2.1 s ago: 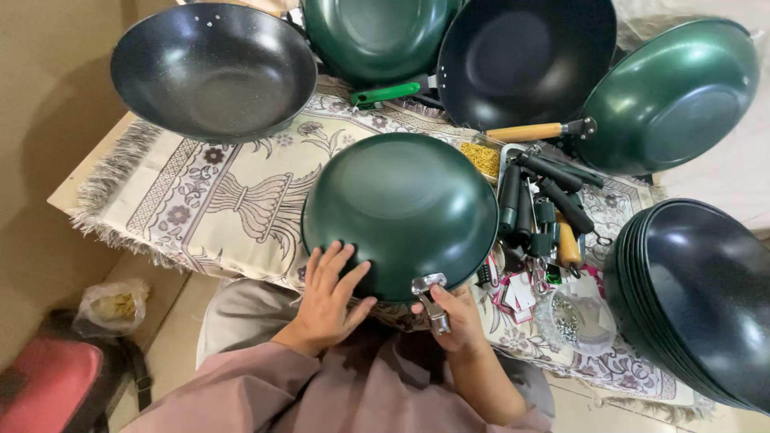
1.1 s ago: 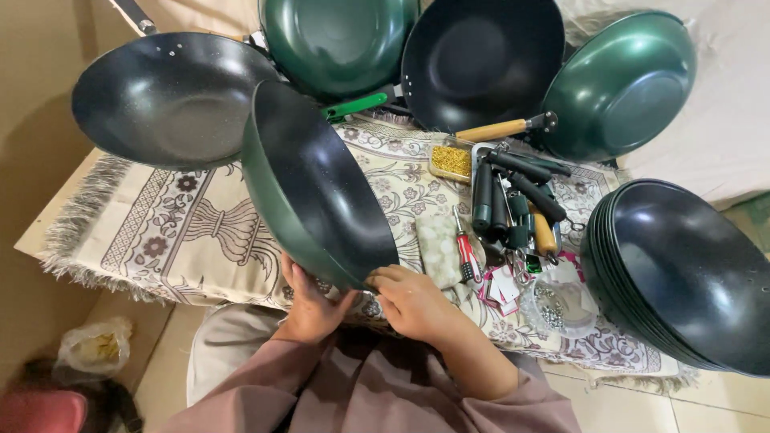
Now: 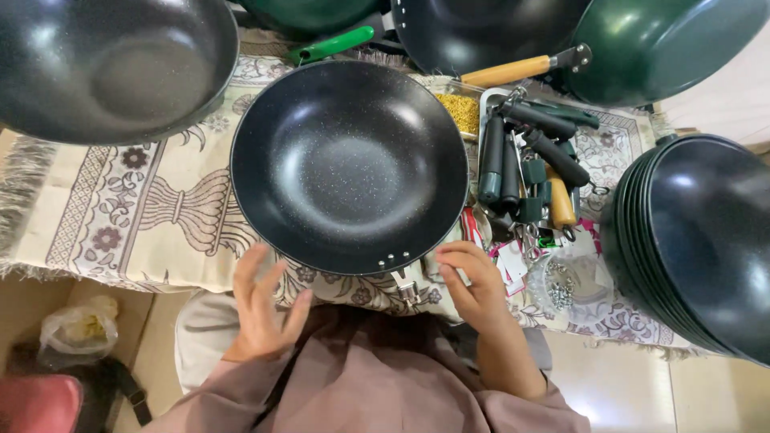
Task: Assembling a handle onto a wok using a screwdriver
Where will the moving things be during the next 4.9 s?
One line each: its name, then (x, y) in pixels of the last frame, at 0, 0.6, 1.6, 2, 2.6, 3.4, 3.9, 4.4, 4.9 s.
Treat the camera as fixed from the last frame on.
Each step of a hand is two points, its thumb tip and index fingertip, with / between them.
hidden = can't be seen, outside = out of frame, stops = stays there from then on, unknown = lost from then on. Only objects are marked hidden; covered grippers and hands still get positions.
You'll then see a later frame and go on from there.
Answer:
green wok with black speckled interior: (349, 167) (343, 174) (321, 189) (326, 187) (309, 192) (316, 181) (323, 192) (324, 190) (330, 187)
stars-and-stripes screwdriver: (470, 225) (470, 225) (470, 225) (470, 225) (470, 225) (470, 225) (467, 223) (514, 254) (380, 284)
left hand: (306, 288)/(281, 263) (364, 291)/(373, 276) (360, 299)/(363, 289) (362, 294)/(356, 292) (345, 300)/(334, 294) (344, 287)/(316, 299) (322, 305)/(314, 294) (323, 309)/(327, 303) (326, 319)/(327, 317)
right hand: (444, 265)/(437, 258) (415, 292)/(406, 283) (393, 313)/(400, 288) (378, 322)/(389, 298) (394, 318)/(403, 281) (497, 262)/(499, 247) (456, 246)/(475, 214) (531, 278)/(532, 252) (372, 315)/(376, 289)

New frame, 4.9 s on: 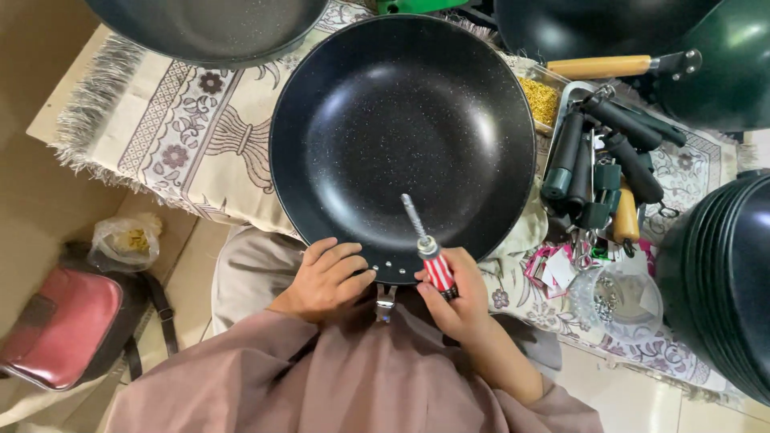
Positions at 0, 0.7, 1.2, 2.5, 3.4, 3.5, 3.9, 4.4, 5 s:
green wok with black speckled interior: (402, 149) (412, 147) (418, 137) (463, 136) stops
stars-and-stripes screwdriver: (433, 256) (430, 261) (417, 249) (420, 237) (422, 232) (418, 235) (410, 223) (407, 221) (394, 204)
left hand: (370, 278)/(371, 277) (363, 284)/(332, 240) (361, 259)/(352, 245) (352, 224)/(330, 193) (347, 214)/(348, 195) stops
right hand: (419, 284)/(426, 260) (420, 285)/(432, 254) (405, 275)/(417, 246) (430, 253)/(435, 231) (432, 252)/(438, 229) (433, 251)/(433, 230) (432, 236)/(427, 218) (428, 233)/(421, 217) (438, 204)/(417, 203)

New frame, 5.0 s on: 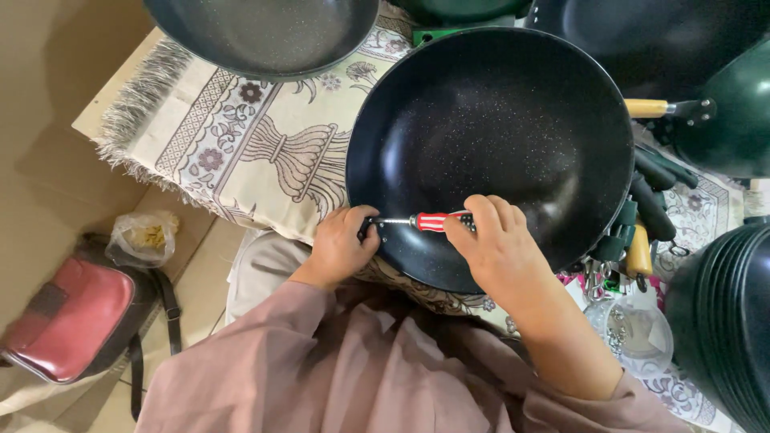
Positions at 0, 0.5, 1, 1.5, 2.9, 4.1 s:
green wok with black speckled interior: (490, 160) (495, 163) (493, 164) (488, 161) (482, 156) (464, 155)
stars-and-stripes screwdriver: (427, 223) (427, 218) (431, 224) (443, 232) (438, 213) (453, 199)
left hand: (373, 225)/(376, 213) (374, 226)/(378, 213) (373, 228)/(378, 214) (370, 225)/(378, 217) (369, 226)/(379, 218) (375, 204)/(380, 191)
right hand: (471, 226)/(450, 222) (462, 222)/(459, 211) (455, 229)/(457, 207) (473, 244)/(472, 228) (467, 212)/(474, 189) (485, 181)/(489, 176)

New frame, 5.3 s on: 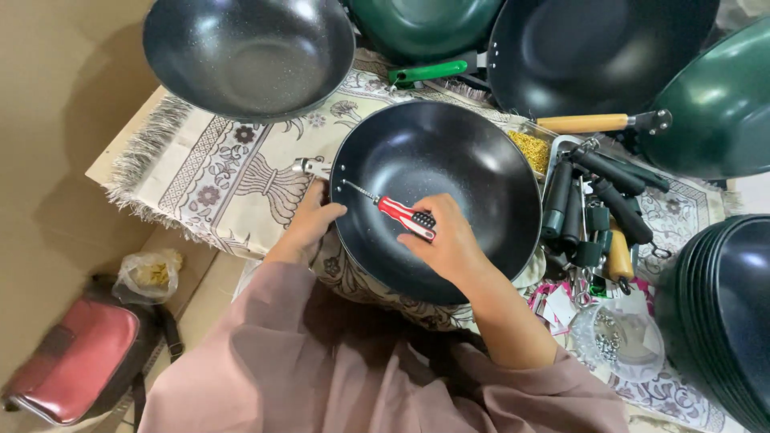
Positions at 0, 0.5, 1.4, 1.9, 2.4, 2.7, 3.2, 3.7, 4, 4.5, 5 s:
green wok with black speckled interior: (434, 202) (428, 216) (424, 219) (425, 215) stops
stars-and-stripes screwdriver: (395, 209) (408, 169) (406, 162) (407, 163) (412, 164) (418, 160) (405, 162) stops
left hand: (350, 210)/(345, 187) (353, 142)/(356, 141) (361, 141)/(359, 141) (364, 133)/(361, 134) (364, 132)/(362, 135) (359, 129)/(360, 127) (353, 126)/(352, 128) (361, 131)/(360, 128) stops
right hand: (403, 234)/(417, 207) (424, 192)/(425, 175) (420, 186)/(425, 172) (423, 184)/(426, 171) (428, 178)/(431, 167) (430, 182)/(439, 161) (421, 180)/(426, 163) (421, 183)/(425, 165) (421, 180)/(426, 163) (420, 180)/(424, 163) (429, 187)/(429, 173)

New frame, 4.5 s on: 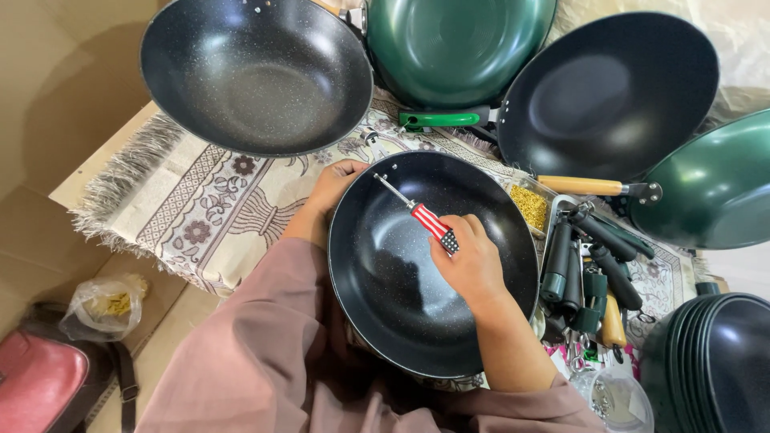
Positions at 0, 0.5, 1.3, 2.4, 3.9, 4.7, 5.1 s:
stars-and-stripes screwdriver: (422, 216) (419, 216) (415, 222) (412, 221) (594, 291) (592, 297) (592, 297)
left hand: (370, 171)/(369, 171) (372, 172)/(370, 173) (371, 172)/(368, 175) (361, 173)/(360, 174) (383, 331)/(369, 310) (333, 328)/(332, 305) (344, 330)/(351, 318)
right hand: (436, 238)/(442, 222) (443, 245)/(446, 233) (420, 259)/(439, 222) (424, 241)/(434, 229) (564, 314)/(583, 307) (478, 363)/(491, 345) (488, 349)/(500, 329)

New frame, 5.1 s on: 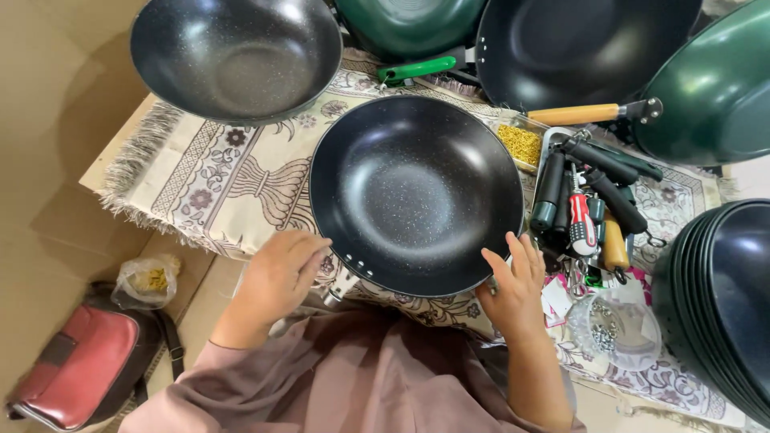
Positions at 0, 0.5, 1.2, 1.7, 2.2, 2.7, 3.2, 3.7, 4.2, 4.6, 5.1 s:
green wok with black speckled interior: (416, 195) (407, 195) (369, 208) (347, 193) (346, 196) (343, 197) (329, 201) (343, 200) stops
black wok handle: (617, 201) (617, 201) (617, 201) (617, 201) (607, 190) (609, 191) (596, 255) (542, 317) (508, 339) (495, 340) (482, 337)
left hand: (324, 255)/(331, 246) (370, 287)/(365, 274) (408, 320)/(433, 305) (416, 287)/(441, 266) (411, 313)/(431, 281) (390, 303)/(422, 287) (355, 315)/(383, 308) (443, 308)/(456, 291) (438, 297)/(452, 286) (441, 307)/(450, 294) (438, 315)/(451, 293)
right hand: (479, 276)/(486, 252) (480, 285)/(496, 257) (520, 317)/(508, 295) (531, 294)/(531, 283) (614, 218)/(629, 192) (615, 216)/(630, 198) (598, 275)/(623, 253) (535, 329)/(560, 316) (504, 356)/(515, 337) (492, 356)/(504, 336) (485, 359)/(483, 334)

